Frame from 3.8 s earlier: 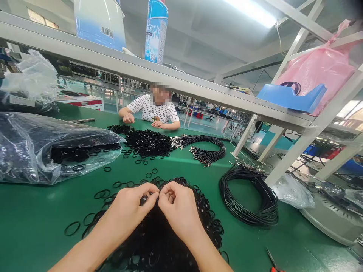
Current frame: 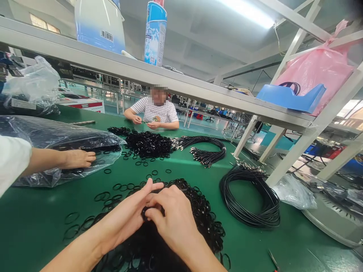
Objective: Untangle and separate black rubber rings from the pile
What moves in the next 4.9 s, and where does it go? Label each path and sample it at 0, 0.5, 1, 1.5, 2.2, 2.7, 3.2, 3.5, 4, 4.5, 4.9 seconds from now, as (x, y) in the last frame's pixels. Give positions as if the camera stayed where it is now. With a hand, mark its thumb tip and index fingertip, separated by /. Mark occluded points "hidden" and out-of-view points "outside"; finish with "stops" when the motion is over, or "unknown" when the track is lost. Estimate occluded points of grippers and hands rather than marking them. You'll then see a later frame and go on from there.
small tangle of black rubber rings: (145, 212) (162, 193) (158, 191) (162, 193) (161, 192) (163, 194) (163, 194) (162, 191) (163, 193) (163, 194) (160, 195)
left hand: (153, 179)/(166, 186) (161, 190)/(160, 199) (158, 188)/(159, 188) (164, 194)/(165, 187) (161, 190)/(161, 196) (166, 197)/(160, 207) (168, 193)/(162, 202) (166, 191)/(162, 199) (163, 195)/(160, 201) stops
right hand: (149, 211)/(147, 209) (170, 188)/(166, 188) (177, 183)/(173, 179) (170, 192)/(164, 188) (176, 187)/(168, 185) (174, 189)/(168, 191) (170, 189)/(167, 190) (167, 192)/(166, 187) (166, 194)/(168, 188) (169, 192)/(167, 191) (170, 192)/(169, 191)

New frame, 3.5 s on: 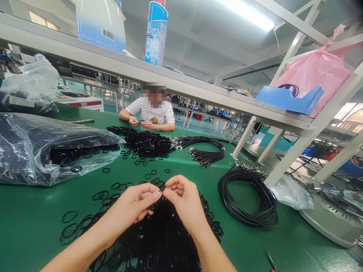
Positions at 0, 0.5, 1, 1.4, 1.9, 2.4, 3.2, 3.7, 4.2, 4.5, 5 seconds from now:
left hand: (165, 190)/(161, 199) (162, 194)/(159, 200) (161, 194)/(159, 199) (160, 193)/(158, 201) (160, 188)/(161, 196) (157, 189)/(159, 189) (159, 191)/(161, 187) (158, 188)/(160, 185) (159, 184)/(157, 177) (156, 183)/(154, 177) (159, 186)/(161, 185)
right hand: (166, 192)/(166, 187) (165, 193)/(167, 187) (168, 191)/(167, 191) (169, 191)/(168, 190) (171, 192)/(164, 192) (172, 190)/(167, 188) (175, 192)/(165, 188) (172, 189)/(167, 188) (155, 194)/(162, 192) (156, 193)/(163, 189) (161, 192)/(162, 185)

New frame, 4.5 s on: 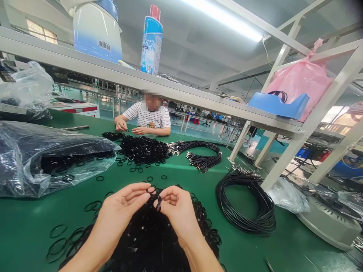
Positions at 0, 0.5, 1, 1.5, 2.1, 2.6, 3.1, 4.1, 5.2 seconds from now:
small tangle of black rubber rings: (156, 199) (158, 201) (157, 212) (152, 202) (143, 203) (135, 200) (133, 210) (166, 204) hidden
left hand: (152, 193)/(150, 186) (155, 196)/(157, 194) (157, 204)/(159, 205) (148, 200)/(145, 209) (146, 203)/(157, 193) (143, 199)/(151, 198) (140, 213)/(156, 204) (163, 207)/(168, 201) (146, 216)/(144, 219)
right hand: (152, 203)/(160, 199) (157, 202)/(158, 194) (162, 211)/(151, 199) (162, 205)/(155, 204) (172, 201)/(155, 204) unknown

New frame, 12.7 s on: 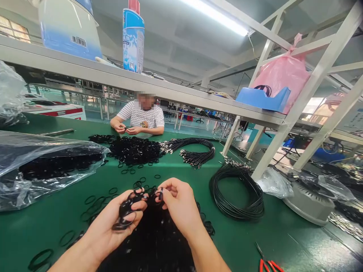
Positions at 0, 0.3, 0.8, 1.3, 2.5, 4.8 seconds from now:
bunch of black rubber rings: (129, 209) (128, 211) (131, 216) (128, 220) (126, 223) hidden
left hand: (140, 193)/(139, 193) (142, 196)/(144, 193) (151, 194)/(149, 203) (149, 196)/(147, 209) (150, 193)/(144, 209) unknown
right hand: (163, 191)/(157, 192) (158, 194)/(157, 188) (155, 197)/(150, 189) (150, 200)/(147, 199) (164, 192)/(159, 188) unknown

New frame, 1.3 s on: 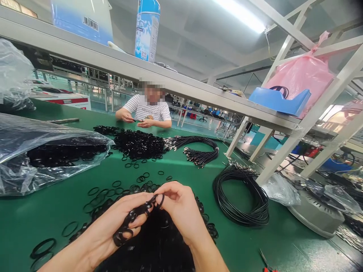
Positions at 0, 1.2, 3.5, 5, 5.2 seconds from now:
bunch of black rubber rings: (134, 218) (131, 221) hidden hidden (129, 208)
right hand: (157, 198)/(154, 196) (171, 190)/(166, 186) unknown

